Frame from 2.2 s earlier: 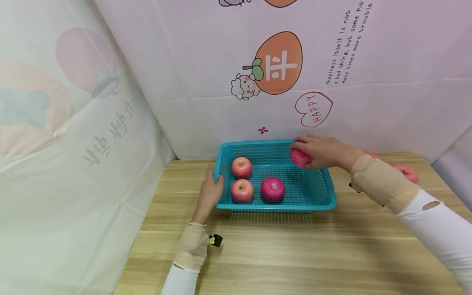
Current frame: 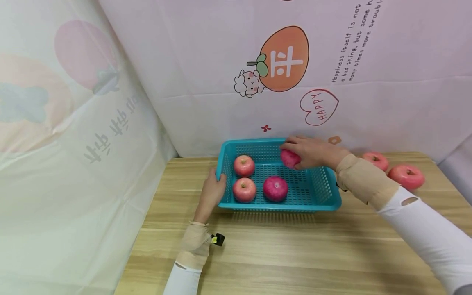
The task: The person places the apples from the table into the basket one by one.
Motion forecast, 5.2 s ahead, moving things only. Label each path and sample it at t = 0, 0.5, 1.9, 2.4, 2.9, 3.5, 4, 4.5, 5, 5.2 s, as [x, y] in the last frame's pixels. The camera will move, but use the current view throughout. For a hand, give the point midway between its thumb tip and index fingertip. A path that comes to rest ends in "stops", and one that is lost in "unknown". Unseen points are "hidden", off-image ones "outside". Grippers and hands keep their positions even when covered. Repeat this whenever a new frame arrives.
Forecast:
dark magenta apple: [292, 158] [289, 160] [279, 164] [279, 164] [276, 164] [273, 165] stops
right hand: [292, 161] [288, 164] [279, 167] [278, 167] [276, 167] [272, 168] stops

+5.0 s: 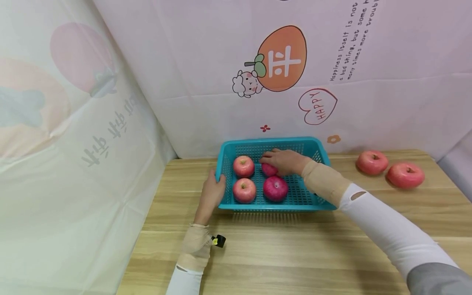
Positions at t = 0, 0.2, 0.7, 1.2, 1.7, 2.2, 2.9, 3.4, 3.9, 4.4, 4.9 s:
right hand: [271, 169] [271, 169] [272, 169] [273, 168] [275, 168] [280, 166] [289, 165] [294, 164] [299, 162] [304, 161] [308, 159]

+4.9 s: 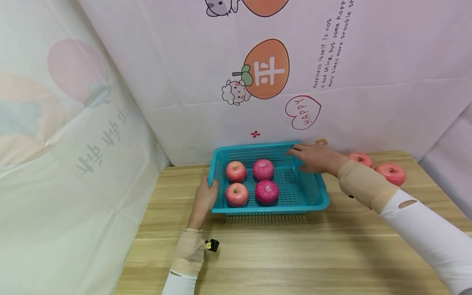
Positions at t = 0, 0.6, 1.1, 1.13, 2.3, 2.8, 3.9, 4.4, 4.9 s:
right hand: [297, 163] [302, 163] [305, 162] [306, 162] [315, 159] [322, 160] [341, 162] [350, 162] [361, 162]

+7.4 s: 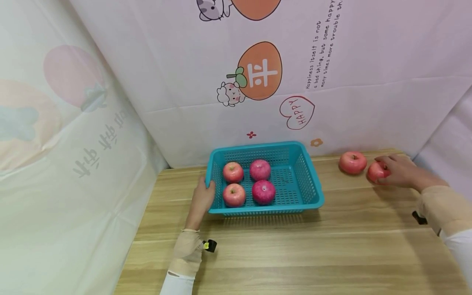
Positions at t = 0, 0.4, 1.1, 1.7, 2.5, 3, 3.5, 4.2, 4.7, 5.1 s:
light red apple: [381, 172] [381, 171] [380, 171] [381, 171] [378, 168] [372, 164] [363, 160] [348, 153] [335, 149] [324, 148]
right hand: [384, 170] [384, 170] [382, 171] [383, 172] [380, 168] [372, 166] [363, 162] [347, 155] [334, 150] [323, 150]

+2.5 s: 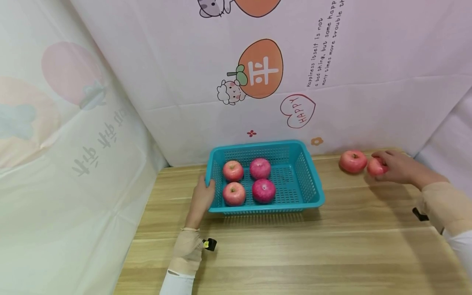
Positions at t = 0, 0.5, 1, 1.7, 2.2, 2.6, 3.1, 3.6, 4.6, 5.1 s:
light red apple: [379, 167] [373, 163] [364, 159] [349, 152] [336, 148] [325, 147] [313, 146] [301, 148] [286, 154] [281, 155]
right hand: [380, 167] [372, 165] [364, 161] [348, 154] [334, 149] [323, 149] [311, 148] [299, 150] [285, 155] [279, 157]

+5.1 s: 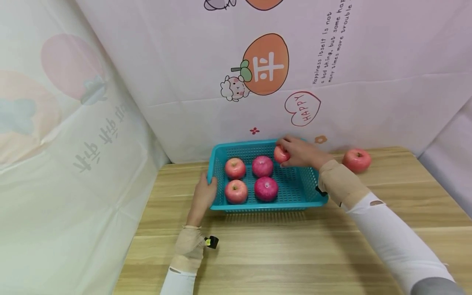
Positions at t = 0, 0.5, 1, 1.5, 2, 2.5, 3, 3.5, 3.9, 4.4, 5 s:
light red apple: [284, 153] [281, 156] [282, 162] [283, 166] stops
right hand: [283, 155] [281, 158] [282, 164] [283, 168] [283, 167] [286, 161] [301, 153] [320, 148] [339, 149] [352, 153] [355, 157]

